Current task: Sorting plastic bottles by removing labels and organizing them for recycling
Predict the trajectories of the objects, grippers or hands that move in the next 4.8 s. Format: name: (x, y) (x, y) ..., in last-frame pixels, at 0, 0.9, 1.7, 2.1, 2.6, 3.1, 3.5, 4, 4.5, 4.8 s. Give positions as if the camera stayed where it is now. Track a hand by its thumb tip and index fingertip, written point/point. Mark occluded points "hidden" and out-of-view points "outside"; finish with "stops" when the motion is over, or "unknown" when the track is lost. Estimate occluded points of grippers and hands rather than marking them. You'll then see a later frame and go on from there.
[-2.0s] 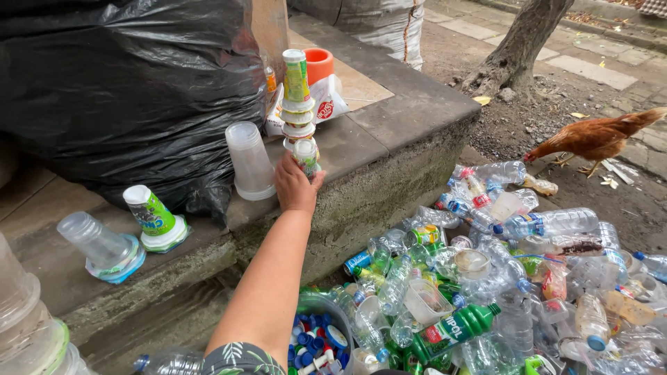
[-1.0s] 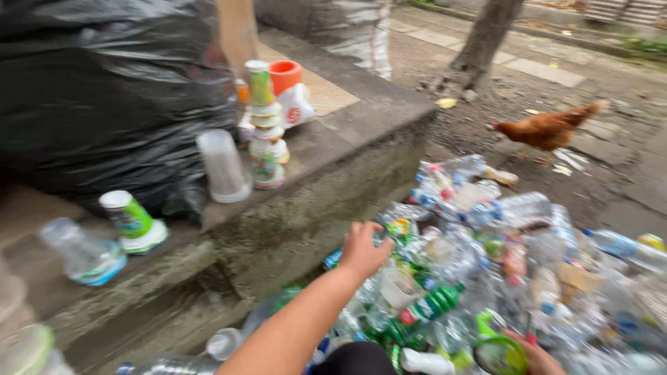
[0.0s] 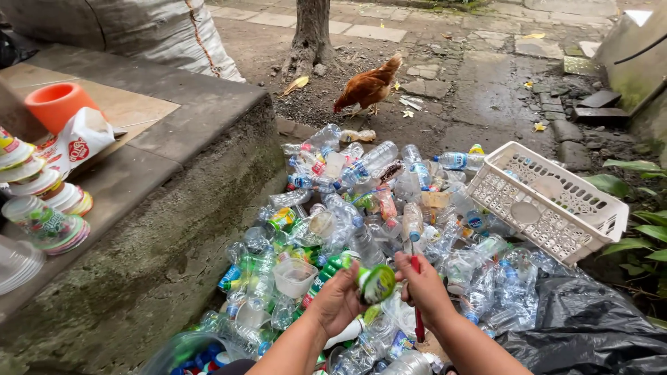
green printed plastic cup: (376, 282) (346, 256) (338, 256) (335, 257) (339, 261) stops
red utility knife: (417, 286) (389, 325) (390, 333) (388, 325) (381, 307) (375, 290) stops
left hand: (352, 263)/(365, 269) (347, 259)/(339, 241) (340, 259)/(325, 248) (335, 257)/(325, 253) (351, 266)/(347, 258) (351, 260)/(328, 252) (352, 259)/(331, 257) (354, 265)/(332, 257) (355, 257)/(334, 261) (350, 254)/(334, 254)
right hand: (403, 255)/(397, 260) (379, 289)/(359, 294) (375, 291)/(361, 279) (375, 286)/(359, 270) (376, 291)/(364, 278) (377, 292)/(365, 270) stops

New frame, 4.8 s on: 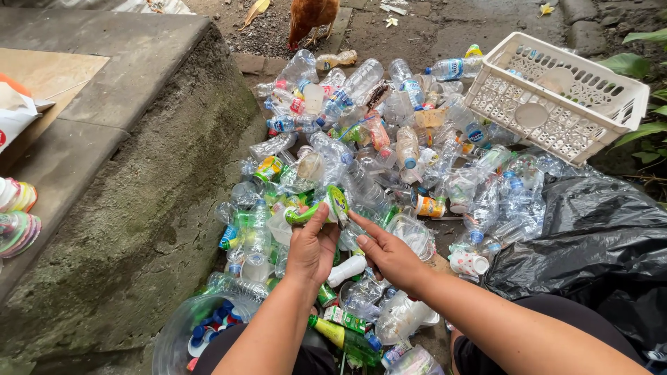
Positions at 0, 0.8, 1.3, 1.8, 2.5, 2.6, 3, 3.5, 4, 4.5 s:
green printed plastic cup: (319, 211) (325, 217) (328, 218) (339, 215) (332, 221) (330, 220) (332, 223) (328, 223) (325, 223) (330, 225)
red utility knife: (359, 233) (358, 237) (364, 233) (398, 263) (397, 252) (399, 257) (367, 232) (361, 233) hidden hidden
left hand: (326, 202)/(313, 203) (315, 197)/(327, 212) (312, 196)/(330, 211) (367, 239)/(325, 193) (346, 240)/(325, 204) (348, 238)/(325, 204) (354, 244)/(332, 214) (348, 240)/(330, 224) (344, 237)/(333, 227) (348, 246)/(325, 216)
right hand: (362, 237)/(350, 215) (363, 241)/(348, 222) (366, 234)/(354, 216) (378, 226)/(366, 219) (380, 232)/(366, 224) (377, 233)/(364, 217) (374, 235)/(359, 222) (368, 237)/(354, 224) (364, 235)/(349, 220) (364, 240)/(351, 226)

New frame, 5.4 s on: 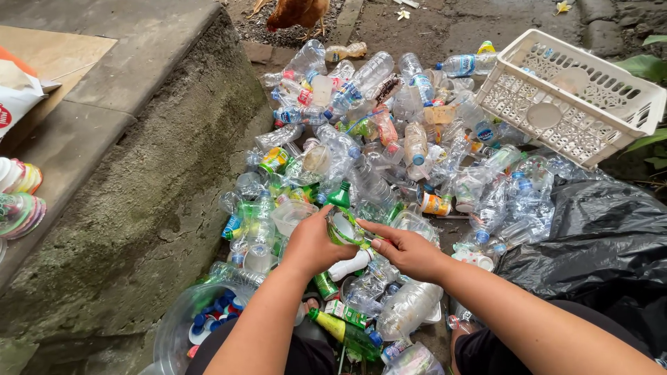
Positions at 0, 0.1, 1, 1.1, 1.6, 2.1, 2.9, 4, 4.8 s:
green printed plastic cup: (342, 229) (343, 229) (337, 222) (338, 221) (340, 221) (348, 238) (368, 243) (332, 210) (323, 213)
red utility knife: hidden hidden hidden hidden hidden (484, 215) outside (399, 267) (385, 269)
green foil lid scrap: (364, 236) (363, 237) (363, 224) (363, 224) (360, 221) (452, 159) outside hidden hidden
left hand: (365, 252)/(338, 211) (363, 251)/(341, 220) (344, 245)/(344, 221) (348, 244)/(344, 214) (358, 236)/(347, 219) (356, 261)/(353, 234) (376, 264)/(375, 239) (334, 206)/(348, 206) (326, 204)/(335, 216)
right hand: (377, 238)/(362, 221) (376, 242)/(361, 225) (378, 235)/(361, 216) (375, 234)/(359, 213) (379, 237)/(362, 219) (469, 178)/(458, 165) outside (352, 256)/(370, 233) (353, 254)/(362, 238)

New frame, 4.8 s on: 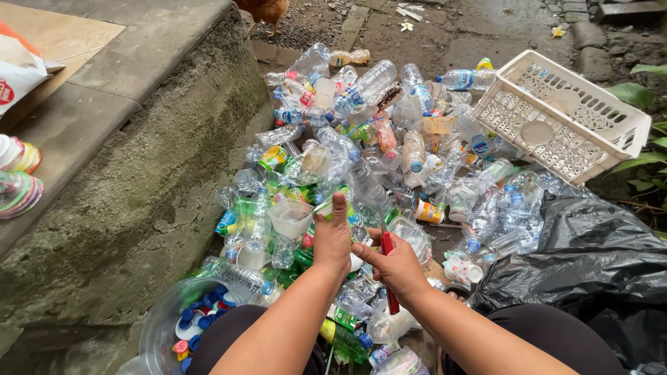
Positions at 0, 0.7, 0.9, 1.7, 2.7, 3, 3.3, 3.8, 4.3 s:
green printed plastic cup: (331, 207) (341, 201) (342, 199) (376, 202) (132, 235) outside outside outside outside
red utility knife: (390, 266) (392, 263) (393, 261) (422, 231) (435, 231) hidden hidden hidden (430, 211)
left hand: (337, 198)/(342, 212) (359, 189)/(340, 197) (364, 194)/(343, 197) (387, 230)/(369, 204) (133, 273)/(102, 254) outside outside outside outside
right hand: (359, 249)/(367, 235) (364, 233)/(373, 232) (366, 230)/(375, 229) (408, 210)/(399, 188) (414, 196)/(402, 193) (427, 189)/(414, 187) (425, 188)/(415, 189) (421, 185)/(412, 185) (412, 199)/(405, 200)

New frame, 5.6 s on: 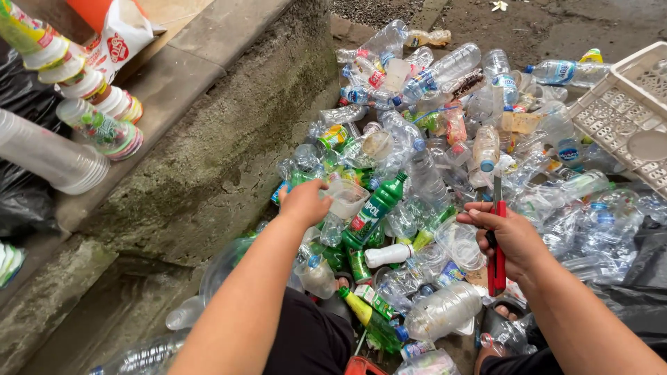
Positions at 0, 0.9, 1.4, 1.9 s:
green Wipol bottle: (373, 211) (373, 211) (373, 211) (399, 235)
clear square plastic tub: (346, 197) (346, 197) (346, 197) (354, 230)
left hand: (328, 199)/(325, 191) (302, 196)/(280, 195) (309, 223)/(287, 190) (299, 249)/(307, 209)
right hand: (471, 214)/(470, 207) (474, 244)/(464, 238) (466, 246)/(456, 241) (465, 244)/(455, 239)

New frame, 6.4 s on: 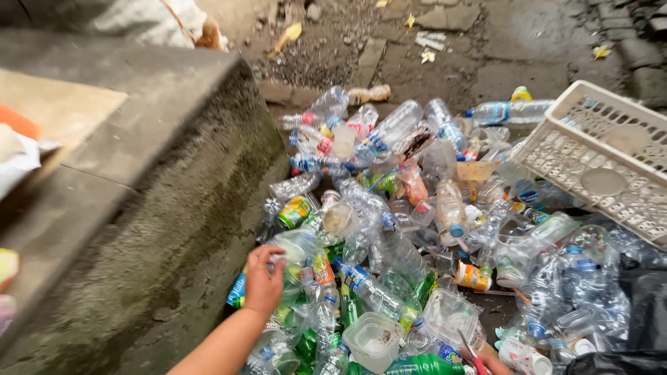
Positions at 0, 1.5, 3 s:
red utility knife: (476, 361) outside outside
clear plastic cup with blue lid remnant: (293, 250) (446, 372) outside
left hand: (283, 264)/(284, 255) (409, 362)/(410, 353) outside/(441, 364)
right hand: (466, 374)/(462, 352) outside/(479, 355) outside/(454, 361)

